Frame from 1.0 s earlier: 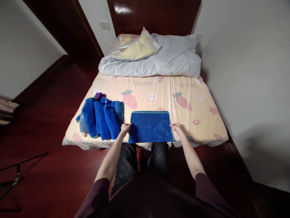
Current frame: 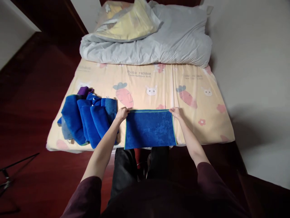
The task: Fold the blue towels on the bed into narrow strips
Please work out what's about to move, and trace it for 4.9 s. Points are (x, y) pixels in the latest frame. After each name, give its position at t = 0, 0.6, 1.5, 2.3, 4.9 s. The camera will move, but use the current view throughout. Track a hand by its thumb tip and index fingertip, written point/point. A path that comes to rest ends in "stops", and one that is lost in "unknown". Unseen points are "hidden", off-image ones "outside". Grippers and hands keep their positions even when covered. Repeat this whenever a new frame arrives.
blue towel with green trim: (150, 129) (150, 128) (149, 121) (149, 120) (150, 124)
left hand: (129, 112)/(130, 112) (129, 110)/(130, 109) (134, 106)/(134, 102) (145, 125)/(143, 118) (125, 136)/(124, 136)
right hand: (168, 110)/(169, 111) (168, 109)/(169, 109) (164, 105)/(165, 102) (156, 122)/(156, 115) (172, 136)/(174, 138)

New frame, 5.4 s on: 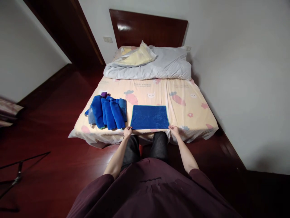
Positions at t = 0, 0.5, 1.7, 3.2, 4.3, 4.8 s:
left hand: (131, 129)/(132, 128) (133, 126)/(133, 125) (133, 127)/(133, 128) (132, 126)/(131, 126) (136, 131)/(138, 126) (134, 131)/(138, 125)
right hand: (168, 127)/(168, 127) (168, 127)/(168, 126) (168, 123)/(170, 125) (170, 124)/(170, 127) (165, 128)/(162, 125) (168, 127)/(164, 124)

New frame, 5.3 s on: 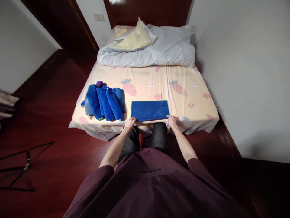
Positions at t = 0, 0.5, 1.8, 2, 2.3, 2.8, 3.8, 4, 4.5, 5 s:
left hand: (133, 123)/(138, 119) (132, 120)/(133, 118) (130, 118)/(131, 118) (130, 118)/(131, 118) (130, 118)/(131, 118) (132, 119)/(133, 115) (132, 121)/(137, 118) (131, 122)/(136, 118) (131, 119)/(132, 118) (131, 119)/(130, 117)

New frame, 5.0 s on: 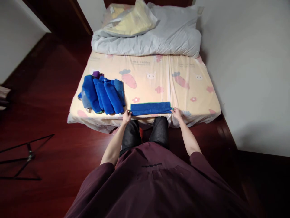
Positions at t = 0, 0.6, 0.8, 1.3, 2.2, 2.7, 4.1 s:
left hand: (131, 113)/(131, 111) (131, 112)/(131, 111) (131, 112)/(131, 110) (137, 115)/(137, 110) (134, 115)/(138, 110) (131, 117)/(135, 112) (131, 112)/(131, 111)

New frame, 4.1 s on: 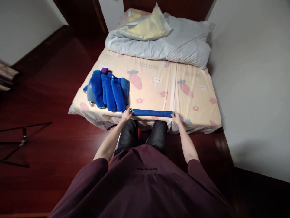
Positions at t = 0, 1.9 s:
left hand: (133, 112)/(133, 111) (144, 104)/(143, 106)

